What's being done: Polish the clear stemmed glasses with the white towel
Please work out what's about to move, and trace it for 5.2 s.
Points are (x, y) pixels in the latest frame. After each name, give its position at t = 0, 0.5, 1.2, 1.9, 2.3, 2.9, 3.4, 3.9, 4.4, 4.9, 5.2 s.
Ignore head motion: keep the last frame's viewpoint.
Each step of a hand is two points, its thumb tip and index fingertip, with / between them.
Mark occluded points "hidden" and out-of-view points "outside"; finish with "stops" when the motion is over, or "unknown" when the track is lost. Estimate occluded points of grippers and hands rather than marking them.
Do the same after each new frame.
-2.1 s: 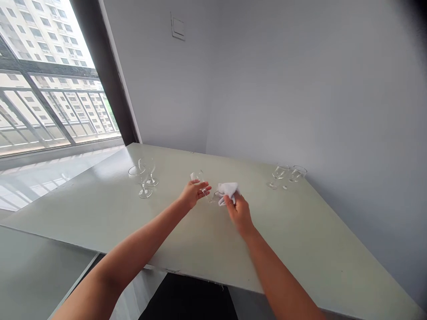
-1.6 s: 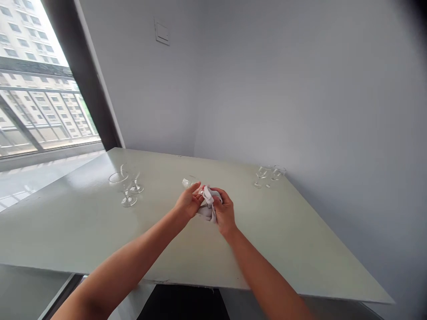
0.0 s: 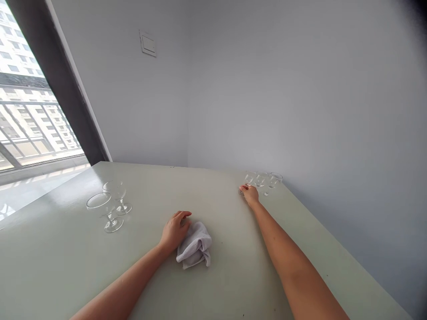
white towel: (195, 246) (195, 246) (192, 247) (217, 219) (212, 237) (211, 214) (214, 222) (206, 228) (209, 222) (198, 237) (202, 232)
clear stemmed glass: (105, 211) (105, 211) (148, 205) (183, 200) (183, 205) (194, 216) (195, 212) (197, 225) (192, 208) (196, 220) (200, 224)
left hand: (189, 222)/(192, 215) (166, 215)/(166, 210) unknown

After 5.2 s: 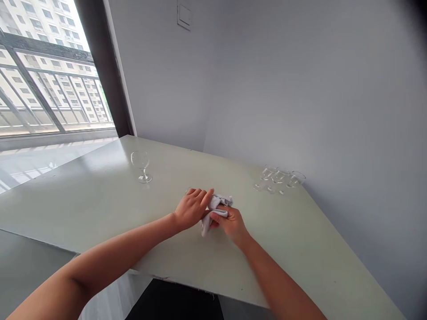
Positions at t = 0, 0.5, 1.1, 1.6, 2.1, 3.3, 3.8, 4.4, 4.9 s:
white towel: (215, 212) (208, 228) (214, 229) (220, 232) (244, 220) (205, 204) (205, 220) stops
clear stemmed glass: (212, 204) (194, 227) (219, 225) (216, 231) (206, 229) (209, 177) (253, 176) (302, 192) (294, 193)
left hand: (212, 209)/(214, 193) (203, 219)/(200, 227) (206, 221)/(202, 225) (206, 232)/(207, 230) (205, 226)/(201, 234) (204, 184)/(206, 188) (233, 189)/(237, 189) (188, 192)/(189, 191) (183, 189)/(185, 187)
right hand: (213, 213)/(210, 215) (210, 236)/(208, 237) (215, 239)/(213, 242) (221, 248)/(217, 253) (251, 234)/(238, 227) (202, 223)/(201, 205) (220, 194)/(218, 193) (284, 201)/(282, 202) (283, 200)/(289, 200)

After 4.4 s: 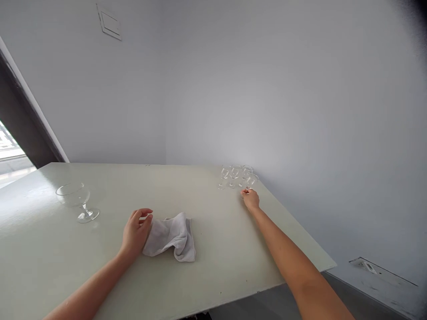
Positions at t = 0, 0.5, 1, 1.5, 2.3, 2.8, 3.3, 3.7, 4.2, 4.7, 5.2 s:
white towel: (172, 236) (172, 236) (172, 236) (177, 238) (191, 215) (183, 220) (178, 223) (188, 225) (183, 222) (184, 218) (187, 222)
clear stemmed glass: (78, 202) (78, 202) (78, 202) (84, 204) (176, 204) (176, 211) (176, 212) (177, 222) (176, 214) stops
left hand: (150, 216)/(151, 214) (143, 214)/(145, 211) (55, 217)/(29, 218) (98, 205)/(94, 202) (166, 209)/(169, 205) (170, 214)/(174, 206) (166, 213)/(176, 205) (175, 226)/(176, 230) (176, 218)/(171, 216) (175, 215)/(180, 206) (179, 219)/(179, 214)
right hand: (243, 193)/(243, 194) (243, 192)/(247, 191) (187, 239)/(184, 233) (172, 231)/(174, 238) (200, 198)/(193, 198) (182, 224)/(176, 217) (181, 217)/(179, 217) (188, 229)/(184, 230) (185, 216)/(183, 219) (188, 208)/(183, 214) (186, 219)/(185, 219)

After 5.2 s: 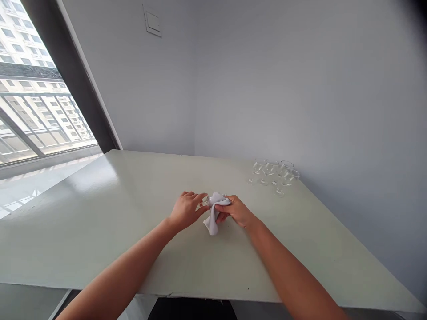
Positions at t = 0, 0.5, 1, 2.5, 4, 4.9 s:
white towel: (216, 211) (215, 215) (213, 215) (223, 209) (206, 209) (209, 215)
clear stemmed glass: (209, 201) (209, 208) (207, 208) (211, 205) (197, 190) (189, 176)
left hand: (208, 206)/(208, 202) (207, 210)/(206, 213) (206, 213)/(200, 219) (208, 209)/(203, 215) (207, 191)/(202, 184) (191, 175)/(197, 173)
right hand: (216, 207)/(214, 208) (217, 216)/(215, 214) (217, 218)/(215, 217) (230, 210)/(229, 212) (207, 204)/(205, 206) (209, 214)/(208, 206)

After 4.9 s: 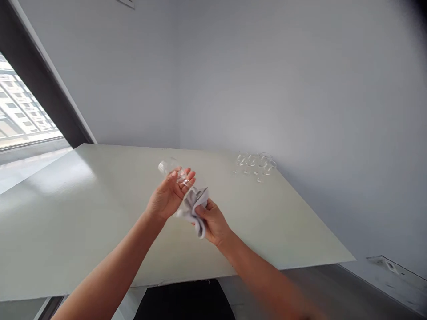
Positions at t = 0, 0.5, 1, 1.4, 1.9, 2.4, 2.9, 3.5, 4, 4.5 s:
white towel: (195, 208) (197, 213) (197, 213) (197, 213) (199, 213) (186, 195) (173, 222) (201, 186) (146, 157) (18, 195)
clear stemmed glass: (174, 172) (197, 173) (254, 170) (251, 170) stops
left hand: (177, 171)/(182, 169) (208, 183)/(196, 163) (188, 191)/(181, 178) (186, 195)/(185, 185) (191, 203)/(191, 200) (169, 183)/(167, 181) (186, 228)/(182, 206) (210, 199)/(213, 186) (157, 161)/(154, 156) (49, 183)/(32, 184)
right hand: (196, 207)/(195, 199) (203, 192)/(199, 185) (246, 177)/(245, 177) (245, 176)/(245, 175) (204, 226)/(208, 224) (217, 220)/(211, 221) (211, 220)/(208, 222) (221, 201)/(220, 202) (225, 197)/(226, 201) (224, 199)/(225, 201)

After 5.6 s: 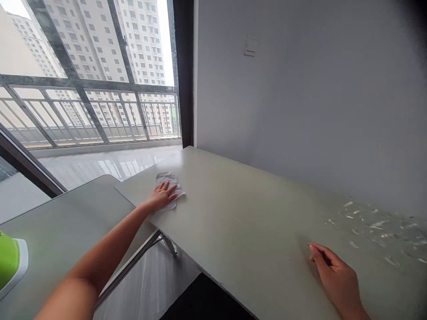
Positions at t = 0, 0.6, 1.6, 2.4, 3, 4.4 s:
white towel: (168, 189) (185, 212) (284, 193) (314, 264) outside (233, 193)
left hand: (178, 195)/(176, 186) (195, 222)/(194, 208) (239, 237)/(241, 231) (244, 242)/(243, 230) (241, 242)/(241, 229) (236, 238)/(240, 231)
right hand: (311, 247)/(310, 249) (309, 244)/(306, 246) (273, 191)/(281, 188) (303, 278)/(300, 248) outside (222, 195)/(226, 184)

